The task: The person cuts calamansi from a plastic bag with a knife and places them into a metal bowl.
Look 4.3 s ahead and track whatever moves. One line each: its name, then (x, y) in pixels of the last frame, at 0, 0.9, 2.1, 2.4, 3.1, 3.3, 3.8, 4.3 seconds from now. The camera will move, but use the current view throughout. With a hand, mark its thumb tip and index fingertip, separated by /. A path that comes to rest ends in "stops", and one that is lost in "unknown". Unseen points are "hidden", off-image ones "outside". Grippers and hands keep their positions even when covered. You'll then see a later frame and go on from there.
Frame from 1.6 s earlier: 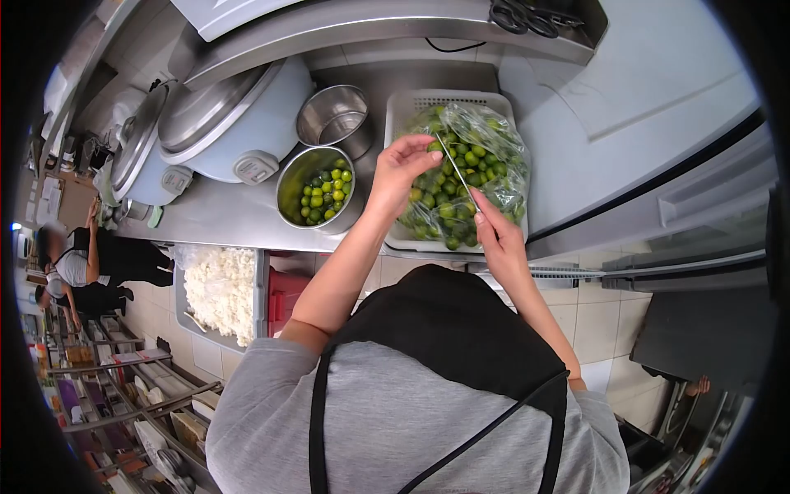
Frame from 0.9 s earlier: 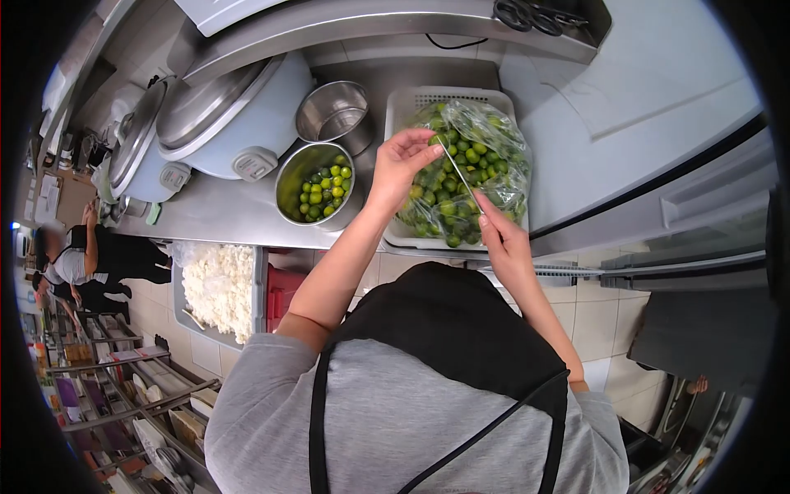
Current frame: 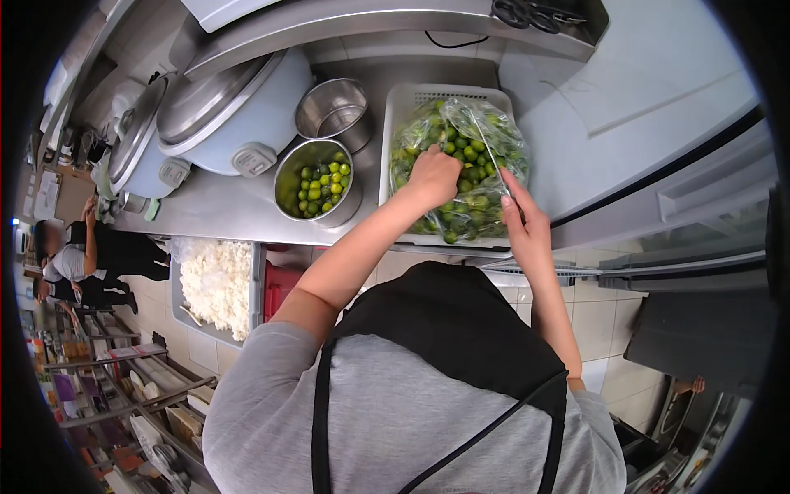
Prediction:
small kitchen knife: (494, 162) (454, 173) (476, 180) (485, 169) (471, 171) (469, 170) (457, 168) (475, 169)
left hand: (453, 182)/(453, 174) (424, 143)/(424, 131) (335, 130)/(322, 115) (440, 195)/(454, 187) (434, 156)/(439, 136) (430, 153)/(435, 133) (448, 170)/(446, 152) (335, 147)/(323, 129)
right hand: (505, 199)/(504, 175) (471, 213)/(467, 189) (489, 219)/(486, 197) (497, 206)/(497, 181) (483, 213)/(481, 188) (483, 213)/(482, 187) (474, 206)/(469, 182) (476, 216)/(484, 178)

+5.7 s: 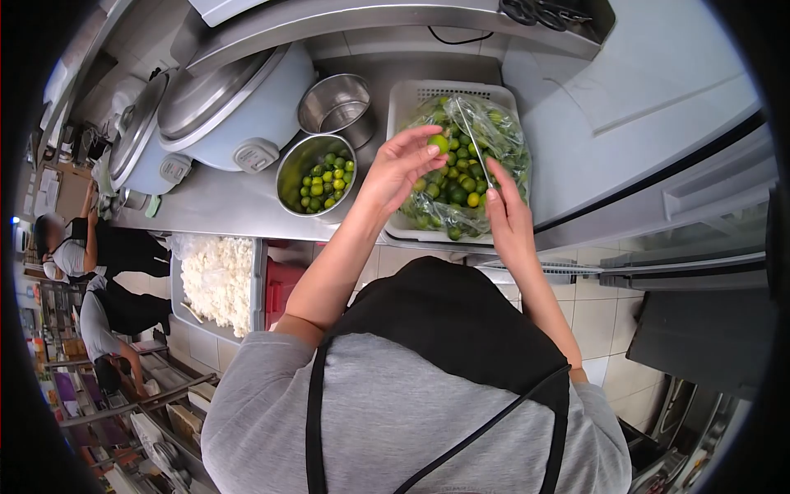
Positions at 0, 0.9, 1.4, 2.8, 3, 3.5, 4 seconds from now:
small kitchen knife: (481, 159) (463, 163) (495, 181) (462, 169) (481, 167) (463, 173) (460, 178)
green calamansi: (438, 143) (451, 153) hidden hidden hidden hidden hidden
green calamansi: hidden hidden hidden (442, 155) (464, 178) (444, 153) (436, 141)
left hand: (432, 152)/(440, 132) (452, 161)/(448, 146) (382, 146)/(380, 126) (445, 164)/(442, 149) (467, 195)/(466, 176) (443, 160)/(441, 144) (434, 152)/(432, 135)
right hand: (491, 191)/(492, 163) (481, 199)/(477, 177) (503, 213)/(503, 189) (480, 205)/(475, 182) (489, 199)/(486, 179) (482, 212)/(477, 190) (480, 219)/(475, 197)

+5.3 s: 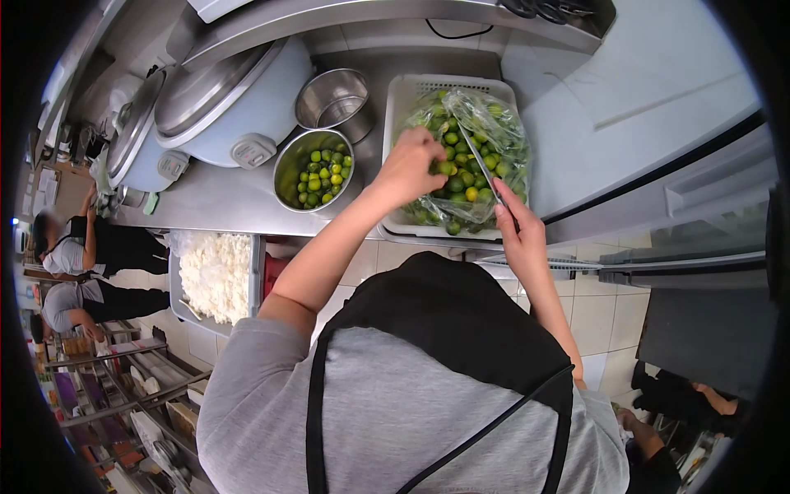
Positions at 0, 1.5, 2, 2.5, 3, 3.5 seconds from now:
small kitchen knife: (485, 173) (457, 174) (455, 173) (484, 167) (457, 178) (458, 158)
green calamansi: hidden (432, 136) (399, 128) hidden hidden hidden
green calamansi: hidden hidden hidden (456, 163) (432, 134) (448, 154)
left hand: (435, 173)/(440, 157) (430, 146)/(427, 129) (382, 129)/(389, 121) (455, 178)/(457, 155) (422, 139)/(427, 128) (446, 160)/(448, 147)
right hand: (498, 208)/(498, 184) (477, 212)/(472, 189) (478, 212)/(475, 190) (496, 203)/(495, 179) (475, 212)/(470, 190) (473, 192)/(470, 169)

